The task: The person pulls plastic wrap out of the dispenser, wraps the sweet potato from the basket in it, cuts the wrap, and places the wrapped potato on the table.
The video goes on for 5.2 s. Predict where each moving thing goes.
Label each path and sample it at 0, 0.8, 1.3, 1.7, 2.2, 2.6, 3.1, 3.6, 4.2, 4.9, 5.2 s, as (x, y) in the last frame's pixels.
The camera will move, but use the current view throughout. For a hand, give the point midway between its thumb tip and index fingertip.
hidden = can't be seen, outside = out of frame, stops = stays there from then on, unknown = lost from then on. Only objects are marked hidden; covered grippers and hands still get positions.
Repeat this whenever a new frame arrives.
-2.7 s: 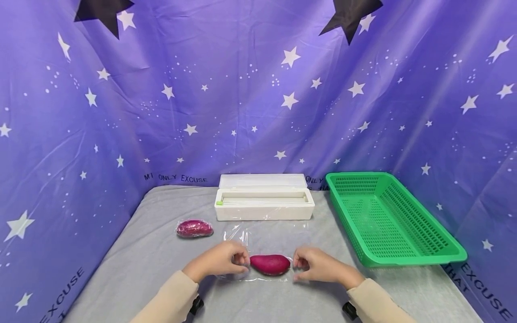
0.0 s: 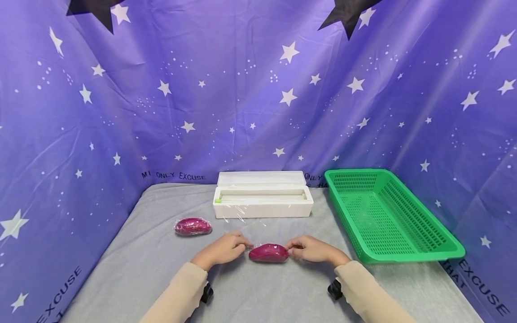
purple sweet potato: (269, 253) (270, 251) (269, 247) (269, 246) (269, 243) (268, 239) (267, 237) (266, 233) (267, 230) (268, 227) (267, 224)
clear plastic wrap sheet: (265, 236) (265, 235) (265, 232) (265, 232) (266, 230) (266, 229) (266, 228) (266, 227) (267, 226) stops
left hand: (252, 247) (268, 253) (268, 249) (267, 248) (265, 245) (264, 241) (261, 237) (260, 233) (268, 231) (267, 226) (268, 224)
right hand: (291, 254) (291, 253) (292, 240) (279, 249) (278, 246) (278, 243) (278, 238) (278, 232) (278, 231) (281, 221) (277, 222)

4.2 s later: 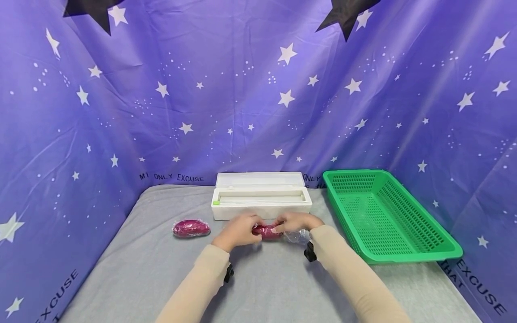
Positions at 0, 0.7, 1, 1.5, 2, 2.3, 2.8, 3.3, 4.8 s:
left hand: (267, 232) (266, 228) (266, 225) (266, 223) (265, 223) (264, 223) (265, 223) (264, 222) (223, 205)
right hand: (276, 232) (280, 222) (275, 224) (275, 224) (278, 222) (291, 205) (314, 194) (313, 198) (313, 198)

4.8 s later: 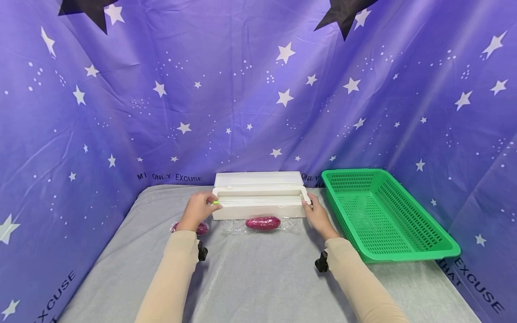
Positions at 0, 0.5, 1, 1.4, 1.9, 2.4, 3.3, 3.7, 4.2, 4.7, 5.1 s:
green slide cutter: (217, 203) (220, 203) (224, 203) (226, 203) (233, 203) (234, 203) (238, 202) (244, 203) (247, 203) (253, 202) (257, 202)
left hand: (221, 205) (224, 205) (226, 206) (227, 205) (230, 206) (238, 206) (241, 205) (243, 204) (250, 203) (256, 203) (260, 203)

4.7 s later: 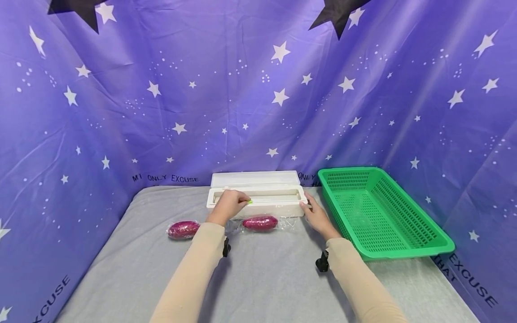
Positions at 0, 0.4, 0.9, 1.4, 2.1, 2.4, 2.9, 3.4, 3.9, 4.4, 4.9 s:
green slide cutter: (250, 202) (254, 202) (263, 202) (273, 201) (283, 202) (287, 202) (296, 201) (299, 202) (303, 201) stops
left hand: (253, 203) (257, 203) (266, 202) (276, 202) (286, 201) (290, 201) (297, 202) (296, 204) (301, 205) (298, 198) (279, 199)
right hand: (308, 198) (308, 198) (308, 198) (308, 199) (308, 199) (308, 199) (308, 199) (308, 199) (308, 199) (312, 199) (297, 206)

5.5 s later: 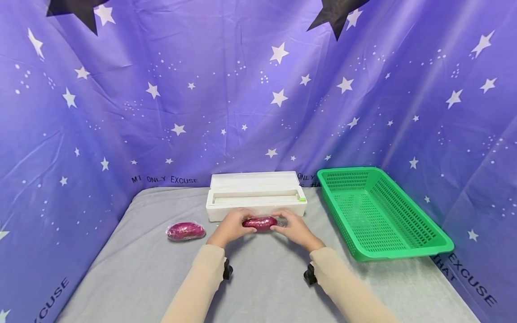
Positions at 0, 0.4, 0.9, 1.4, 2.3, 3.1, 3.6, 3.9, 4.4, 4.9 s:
purple sweet potato: (260, 223) (260, 224) (262, 226) (262, 232) (263, 243) (262, 244) (263, 244) (261, 243) (260, 239) (258, 237)
clear plastic wrap sheet: (260, 223) (261, 223) (262, 225) (262, 229) (262, 238) (262, 240) (262, 241) (261, 241) (259, 238) (259, 236)
left hand: (260, 225) (259, 227) (262, 231) (262, 234) (260, 245) (256, 240) (256, 242) (256, 239) (256, 241) (255, 235)
right hand: (275, 223) (273, 223) (275, 223) (275, 229) (275, 240) (273, 237) (271, 247) (269, 245) (270, 239) (267, 229)

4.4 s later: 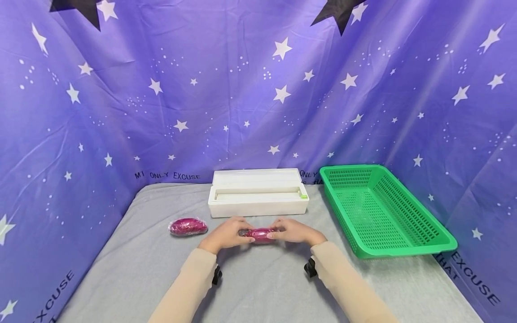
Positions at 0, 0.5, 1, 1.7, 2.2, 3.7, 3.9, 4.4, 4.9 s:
clear plastic wrap sheet: (261, 234) (261, 233) (260, 230) (263, 230) (265, 244) (265, 245) (267, 240) (267, 238) (268, 235)
left hand: (257, 237) (257, 231) (257, 224) (258, 232) (262, 233) (268, 258) (269, 253) (265, 246) (264, 241)
right hand: (272, 236) (269, 226) (267, 224) (267, 226) (266, 236) (269, 235) (271, 237) (266, 249) (267, 239)

